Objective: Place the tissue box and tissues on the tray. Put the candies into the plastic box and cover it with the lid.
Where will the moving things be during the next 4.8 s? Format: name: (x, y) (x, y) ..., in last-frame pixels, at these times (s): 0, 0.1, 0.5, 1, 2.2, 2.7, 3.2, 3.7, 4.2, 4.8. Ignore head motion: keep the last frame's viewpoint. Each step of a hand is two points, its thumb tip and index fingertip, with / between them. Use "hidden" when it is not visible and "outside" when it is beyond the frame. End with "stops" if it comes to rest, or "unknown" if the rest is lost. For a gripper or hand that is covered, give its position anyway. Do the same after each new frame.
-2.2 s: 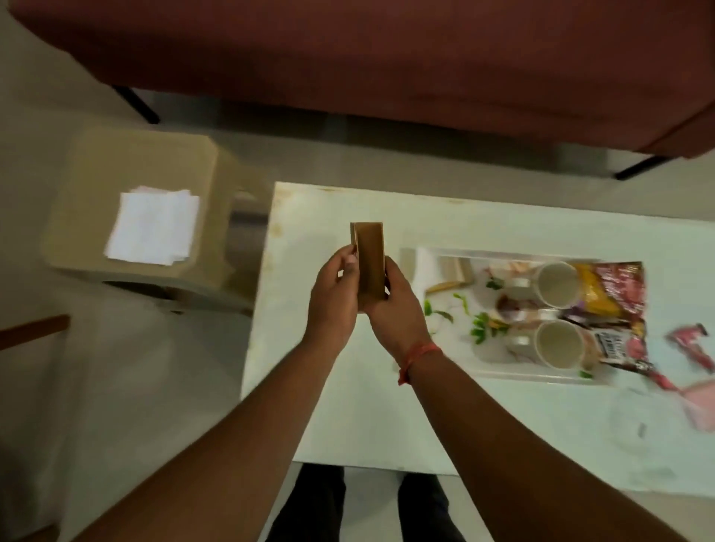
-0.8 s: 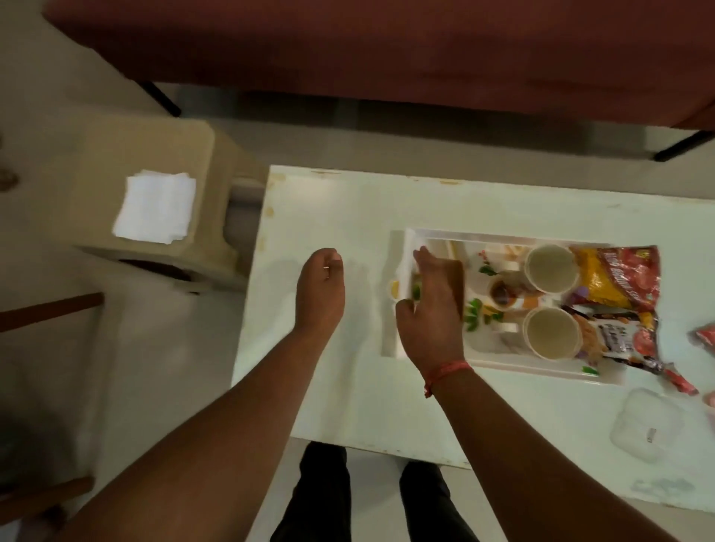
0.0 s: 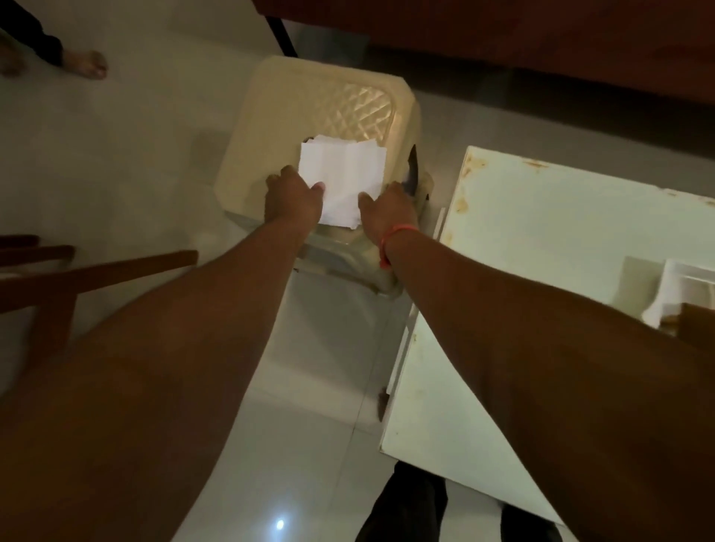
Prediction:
brown tissue holder: (695, 324) (695, 324) (695, 324) (695, 324) outside outside (696, 372) (694, 370) outside outside
stack of white tissues: (342, 181) (346, 181) (395, 203) (665, 328) outside outside outside outside outside outside
left hand: (319, 183)/(292, 178) (326, 188)/(298, 176) (377, 201)/(367, 195) (646, 322)/(643, 296) outside outside outside outside outside outside/(670, 317)
right hand: (364, 191)/(384, 189) (365, 188)/(387, 188) (417, 222)/(421, 213) (695, 334)/(667, 316) outside outside outside outside outside outside

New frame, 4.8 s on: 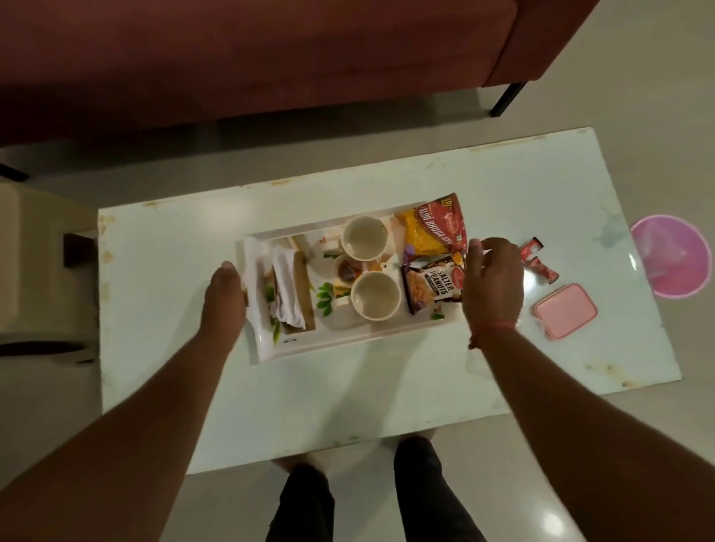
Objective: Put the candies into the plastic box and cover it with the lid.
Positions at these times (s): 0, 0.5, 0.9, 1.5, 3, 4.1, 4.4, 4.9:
white printed serving tray: (353, 280) (355, 278) (360, 275) (359, 277) (400, 275) stops
red wrapped candy: hidden hidden hidden hidden (514, 304) (528, 347) stops
red wrapped candy: (543, 269) (543, 269) (543, 269) (543, 269) (569, 273) (549, 339) stops
red wrapped candy: (531, 248) (531, 248) (531, 248) (531, 248) (531, 248) (521, 257) (540, 261) (529, 339)
left hand: (231, 266)/(233, 276) (228, 252)/(263, 269) (234, 244)/(262, 263) (236, 247)/(262, 268) (495, 283)/(497, 281) (523, 306)/(513, 296) (516, 297)/(508, 291) (510, 302)/(506, 296)
right hand: (477, 242)/(478, 249) (470, 206)/(436, 240) (473, 205)/(441, 242) (471, 206)/(438, 240) (566, 281)/(569, 282) (537, 264)/(523, 243) (546, 266)/(547, 259) (560, 323)/(588, 298)

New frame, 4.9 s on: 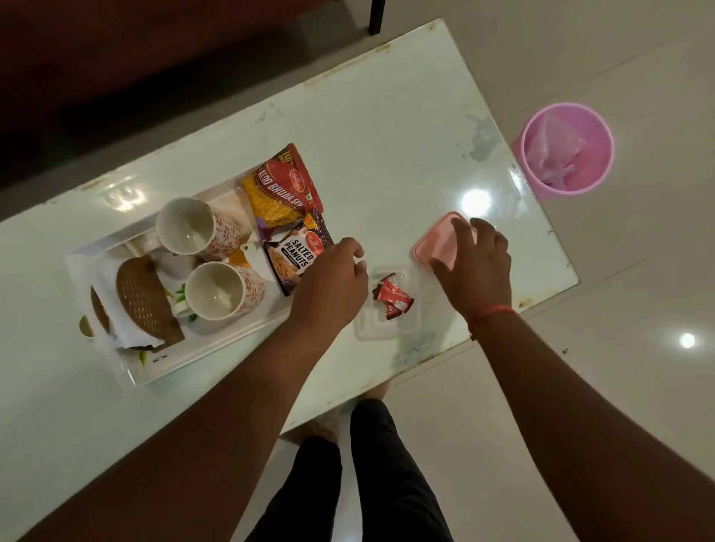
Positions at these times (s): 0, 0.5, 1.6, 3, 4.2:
clear plastic box: (388, 304) (388, 304) (388, 300) (398, 290) (374, 199)
pink plastic lid: (444, 242) (435, 248) (391, 291) (397, 272) (362, 176)
left hand: (361, 258)/(359, 251) (355, 263)/(357, 261) (363, 287)/(356, 260) (371, 277)/(371, 271) (375, 229)/(350, 211)
right hand: (435, 262)/(459, 226) (437, 255)/(458, 217) (417, 288)/(417, 279) (418, 281)/(421, 280) (385, 167)/(382, 159)

